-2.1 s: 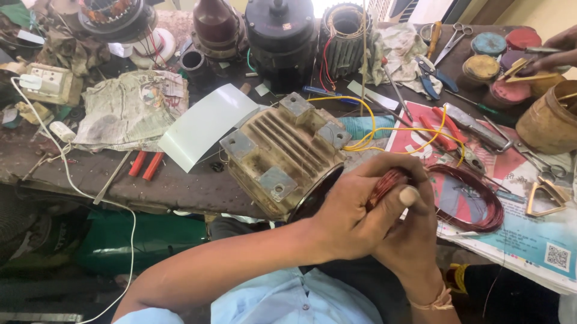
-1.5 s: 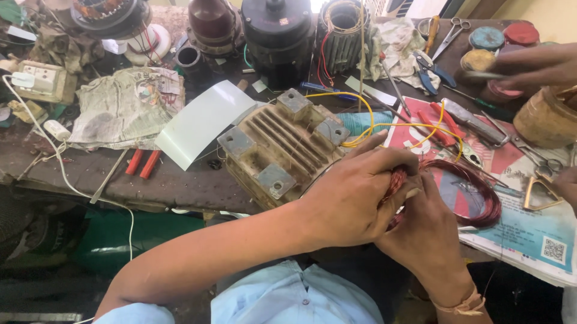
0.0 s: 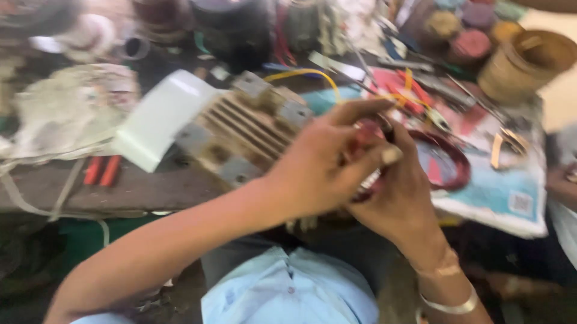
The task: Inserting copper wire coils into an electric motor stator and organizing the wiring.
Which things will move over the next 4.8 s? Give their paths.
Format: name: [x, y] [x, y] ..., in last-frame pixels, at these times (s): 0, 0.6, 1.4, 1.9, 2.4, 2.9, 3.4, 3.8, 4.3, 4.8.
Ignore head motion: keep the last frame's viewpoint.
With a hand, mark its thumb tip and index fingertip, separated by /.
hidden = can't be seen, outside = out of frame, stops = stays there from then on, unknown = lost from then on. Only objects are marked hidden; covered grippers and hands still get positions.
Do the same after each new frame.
copper wire coil: [368, 153] [384, 143] [364, 148] [360, 145] [363, 147] [379, 139] [355, 138] [361, 140] [366, 132] [379, 136]
left hand: [390, 161]/[382, 153] [382, 127]/[380, 154] [399, 144]/[381, 152] [391, 138]/[381, 153] [391, 147]/[382, 148] [401, 137]/[396, 143] [378, 167]/[352, 135] [303, 149]/[314, 129] [305, 139]/[306, 121] [316, 133]/[318, 118]
right hand: [337, 186]/[387, 120] [343, 190]/[422, 154] [327, 184]/[392, 116] [332, 199]/[382, 113] [335, 186]/[377, 111] [342, 199]/[421, 143] [344, 181]/[347, 177] [355, 177]/[348, 165] [360, 174]/[366, 168] [364, 169]/[373, 169]

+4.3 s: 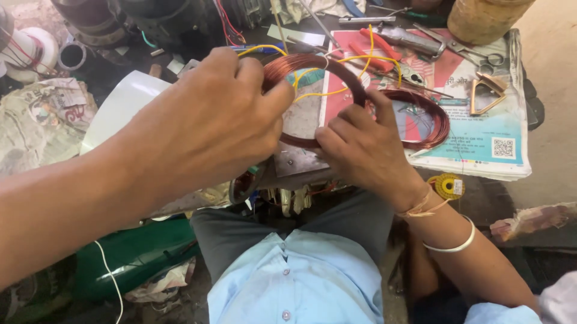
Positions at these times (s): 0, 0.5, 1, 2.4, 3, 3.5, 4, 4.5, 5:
copper wire coil: [313, 99] [328, 101] [324, 103] [302, 114] [315, 131] [306, 128] [306, 143] [297, 145] [307, 159]
left hand: [241, 120]/[238, 101] [253, 112]/[251, 95] [261, 142]/[255, 129] [244, 153]/[231, 144] [245, 143]/[257, 112] [240, 140]/[232, 123] [239, 147]/[241, 124] [234, 162]/[227, 137] [250, 188]/[241, 151]
right hand: [323, 145]/[326, 137] [326, 139]/[333, 137] [284, 175]/[302, 119] [274, 176]/[271, 165] [279, 177]/[273, 160] [281, 174]/[269, 154] [277, 192]/[296, 152] [311, 184]/[340, 160] [332, 188]/[361, 169]

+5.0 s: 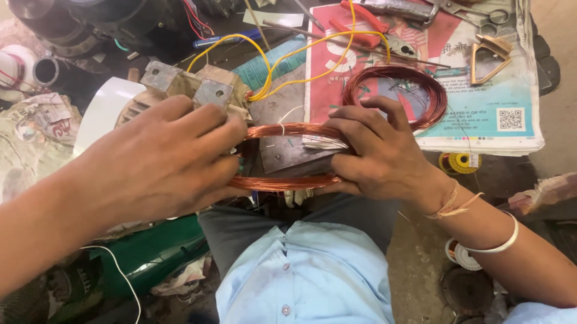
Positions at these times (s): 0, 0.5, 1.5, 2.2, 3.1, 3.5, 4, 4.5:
copper wire coil: [287, 157] [287, 162] [291, 138] [285, 141] [317, 154] [334, 142] [316, 146] [319, 152]
white insulation sheet: [106, 110] [106, 110] [106, 110] [106, 110] [106, 110] outside [64, 157] [71, 131]
left hand: [228, 195]/[213, 158] [242, 199]/[217, 166] [247, 175]/[221, 153] [231, 160]/[214, 153] [117, 202]/[54, 194] [86, 183]/[36, 180] [141, 164]/[135, 147] [145, 129]/[125, 111]
right hand: [319, 185]/[349, 162] [323, 191]/[343, 163] [261, 179]/[263, 160] [266, 185]/[257, 167] [296, 177]/[295, 178] [317, 170]/[314, 163] [301, 173]/[296, 166] [300, 179]/[297, 169]

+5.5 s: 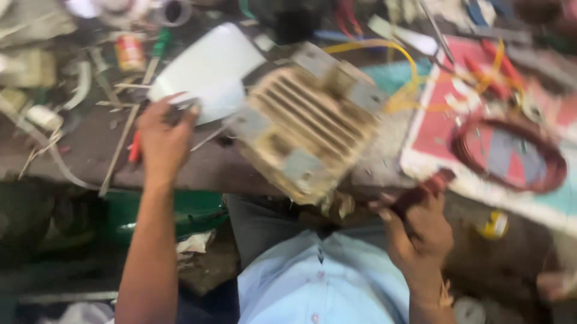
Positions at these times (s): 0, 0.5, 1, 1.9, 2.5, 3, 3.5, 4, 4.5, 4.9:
copper wire coil: [422, 192] [413, 184] [409, 183] [408, 184] [409, 182] [392, 170] [361, 166] [360, 164] [362, 162] [372, 166]
left hand: [194, 107]/[191, 99] [234, 99]/[236, 89] [235, 91]/[237, 82] [263, 92]/[267, 84] [243, 88]/[247, 76] [211, 57]/[206, 36] [221, 108]/[230, 91] [245, 104]/[256, 95] [304, 101]/[311, 109] [294, 92]/[305, 100]
right hand: [388, 205]/[386, 200] [372, 206]/[381, 198] [370, 210]/[383, 202] [369, 209]/[381, 196] [370, 207]/[383, 195] [366, 197]/[375, 185] [357, 193]/[350, 182] [354, 190]/[346, 177] [354, 191]/[349, 181] [347, 191]/[347, 190]

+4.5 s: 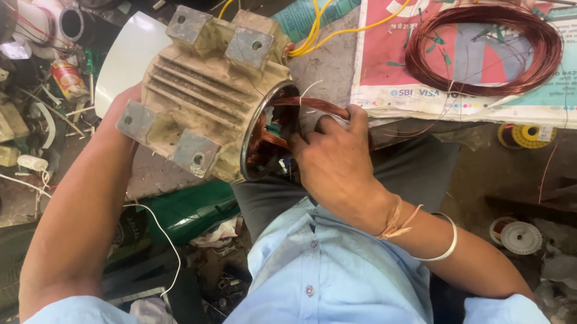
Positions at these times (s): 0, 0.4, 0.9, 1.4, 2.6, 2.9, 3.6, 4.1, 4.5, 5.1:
copper wire coil: [305, 117] [318, 117] [318, 111] [318, 110] [283, 130] [283, 131] [282, 130] [285, 129] [279, 130] [316, 128]
left hand: [221, 74]/[239, 79] [213, 68]/[232, 72] [195, 80]/[206, 57] [206, 102]/[215, 81] [195, 91]/[200, 64] [195, 88]/[199, 58] [197, 84]/[205, 69] [202, 120]/[208, 106] [201, 159]/[205, 146] [200, 171]/[201, 160]
right hand: [304, 151]/[299, 142] [298, 154]/[301, 151] [294, 154]/[301, 162] [287, 154]/[295, 159] [289, 151]/[301, 98] [295, 148]/[303, 100] [306, 132]/[305, 98] [295, 160]/[303, 94] [302, 137]/[296, 92] [291, 175]/[282, 141]

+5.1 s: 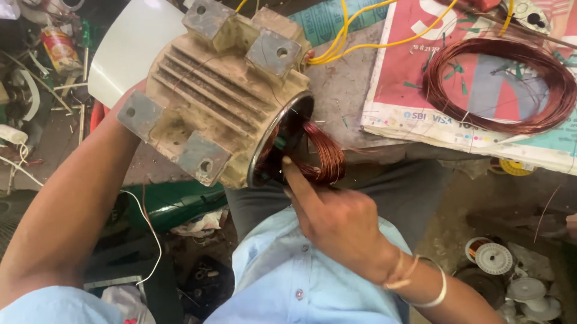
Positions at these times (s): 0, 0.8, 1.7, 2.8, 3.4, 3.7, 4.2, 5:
copper wire coil: [320, 153] [325, 144] [312, 145] [304, 145] [301, 143] [305, 142] stops
left hand: [194, 171]/[197, 159] [191, 97]/[193, 87] [198, 84]/[201, 76] [216, 86]/[220, 74] [207, 78]/[213, 66] [210, 89]/[213, 73] [209, 97]/[213, 73] [186, 116]/[198, 92]
right hand: [290, 197]/[285, 164] [300, 167]/[299, 148] [297, 175]/[291, 147] [291, 173]/[284, 145] [291, 172]/[283, 148] [293, 173]/[290, 152] [293, 172]/[282, 147] [306, 170]/[291, 139]

